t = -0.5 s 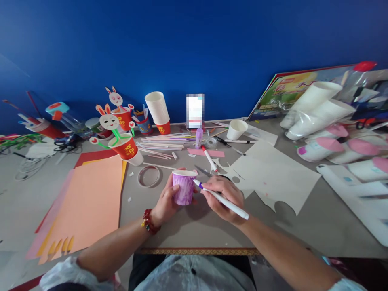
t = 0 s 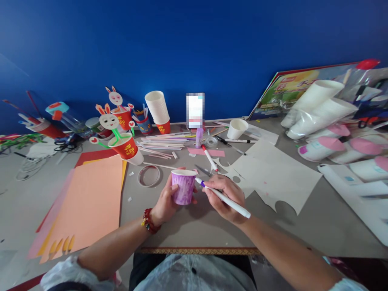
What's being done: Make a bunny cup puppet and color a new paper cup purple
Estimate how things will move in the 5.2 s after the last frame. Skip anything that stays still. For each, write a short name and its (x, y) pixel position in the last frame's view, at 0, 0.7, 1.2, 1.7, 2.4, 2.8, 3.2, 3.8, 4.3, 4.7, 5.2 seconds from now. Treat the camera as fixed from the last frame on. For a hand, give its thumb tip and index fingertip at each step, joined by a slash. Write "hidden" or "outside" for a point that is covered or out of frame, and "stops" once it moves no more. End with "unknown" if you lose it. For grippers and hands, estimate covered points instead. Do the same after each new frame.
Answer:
left hand: (178, 184)/(184, 167) (176, 181)/(185, 165) (174, 178)/(192, 170) (175, 180)/(195, 181) (175, 179)/(193, 179) (177, 183)/(196, 186) (177, 179)/(195, 182) (171, 179)/(195, 184) (175, 180)/(194, 183) stops

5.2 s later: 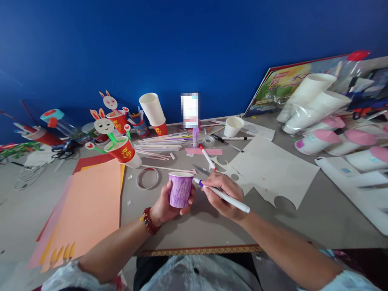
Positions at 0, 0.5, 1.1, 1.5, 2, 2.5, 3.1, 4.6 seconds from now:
left hand: (172, 180)/(193, 185) (172, 179)/(194, 187) (172, 180)/(192, 181) (172, 178)/(193, 182) (170, 179)/(191, 184) (170, 180)/(192, 183) (174, 177)/(192, 177) (176, 188)/(193, 188)

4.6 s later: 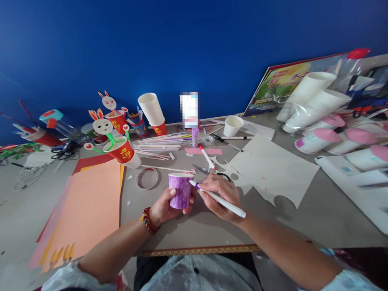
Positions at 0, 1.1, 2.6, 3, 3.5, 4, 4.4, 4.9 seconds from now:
purple-colored paper cup: (180, 191) (180, 189) (179, 191) (178, 190) (171, 187) (177, 190) (176, 191) (187, 184)
white marker with purple tip: (218, 199) (217, 195) (218, 197) (217, 196) (223, 186) (218, 197) (220, 194) (222, 179)
left hand: (176, 188)/(193, 188) (176, 185)/(190, 180) (171, 186)/(189, 186) (170, 185)/(189, 185) (161, 179)/(184, 180) (167, 182)/(186, 189) (166, 186)/(189, 183) (192, 196)/(186, 173)
right hand: (202, 192)/(199, 191) (204, 187)/(200, 187) (204, 190)/(200, 188) (203, 189)/(200, 187) (207, 180)/(205, 178) (203, 189)/(200, 187) (205, 185)/(202, 184) (208, 171)/(206, 170)

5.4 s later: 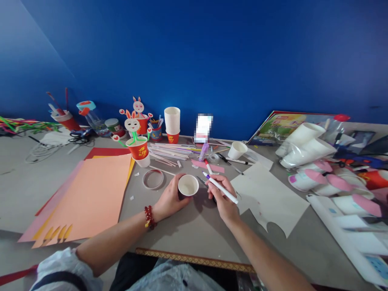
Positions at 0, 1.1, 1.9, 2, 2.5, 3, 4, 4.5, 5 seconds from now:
white marker with purple tip: (221, 188) (226, 177) (226, 175) (230, 177) (227, 177) (231, 180) (244, 187) (250, 188) (173, 170)
small white marker cap: (179, 163) (179, 163) (181, 164) (182, 164) (183, 164) (198, 165) (220, 181) (223, 184) (200, 176)
left hand: (189, 198)/(187, 175) (168, 174)/(174, 179) (176, 166)/(184, 163) (177, 165)/(182, 165) (180, 164)/(183, 165) (195, 166)/(196, 166) (222, 184)/(217, 185) (227, 188)/(222, 187) (160, 170)/(164, 170)
right hand: (211, 183)/(210, 179) (221, 176)/(215, 175) (221, 175)/(218, 175) (222, 175)/(218, 176) (222, 175)/(218, 175) (229, 175)/(222, 175) (240, 179)/(232, 182) (245, 180)/(237, 183) (215, 179)/(210, 179)

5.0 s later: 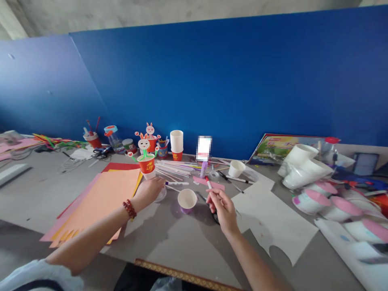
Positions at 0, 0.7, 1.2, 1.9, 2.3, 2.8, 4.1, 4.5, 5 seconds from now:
purple-colored paper cup: (187, 200) (187, 200) (159, 185) (158, 182) stops
white marker with purple tip: (176, 184) (189, 182) stops
small white marker cap: (199, 190) (180, 183) stops
white paper-wrapped straw: hidden hidden hidden hidden hidden hidden (184, 200) (183, 198) (188, 207)
left hand: (164, 182)/(167, 183) (187, 216)/(188, 181) (162, 191)/(159, 175) (170, 218)/(177, 210) (198, 239)/(196, 236) (196, 232)/(196, 235) (166, 178)/(171, 185) (159, 178)/(162, 182) (161, 192)/(159, 198)
right hand: (211, 192)/(207, 192) (203, 202)/(201, 192) (202, 198)/(202, 193) (197, 201)/(194, 200) (189, 173)/(187, 172) (183, 174)/(185, 169) (203, 219)/(203, 226) (208, 217)/(209, 229) (216, 215)/(211, 226)

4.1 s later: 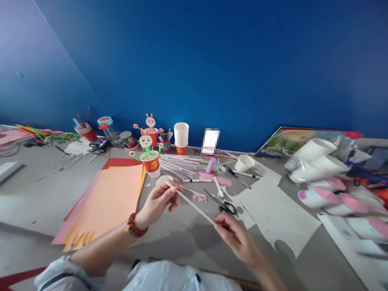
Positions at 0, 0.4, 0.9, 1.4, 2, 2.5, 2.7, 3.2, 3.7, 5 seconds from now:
white paper-wrapped straw: (195, 207) (195, 207) (200, 215) (210, 220) (207, 220) (198, 217) (192, 215) (186, 216) stops
left hand: (176, 186)/(180, 191) (169, 187)/(172, 189) (171, 201)/(169, 205) (195, 229)/(196, 230) (200, 230)/(197, 238) (206, 211)/(206, 221) (201, 203)/(203, 209) (192, 194)/(193, 204) (191, 194)/(191, 202) (189, 195)/(191, 200)
right hand: (216, 225)/(215, 231) (222, 226)/(223, 236) (231, 223)/(225, 233) (232, 209)/(226, 217) (225, 200)/(220, 205) (203, 203)/(204, 210) (203, 197)/(202, 204) (196, 199)/(192, 197) (197, 200)/(192, 197) unknown

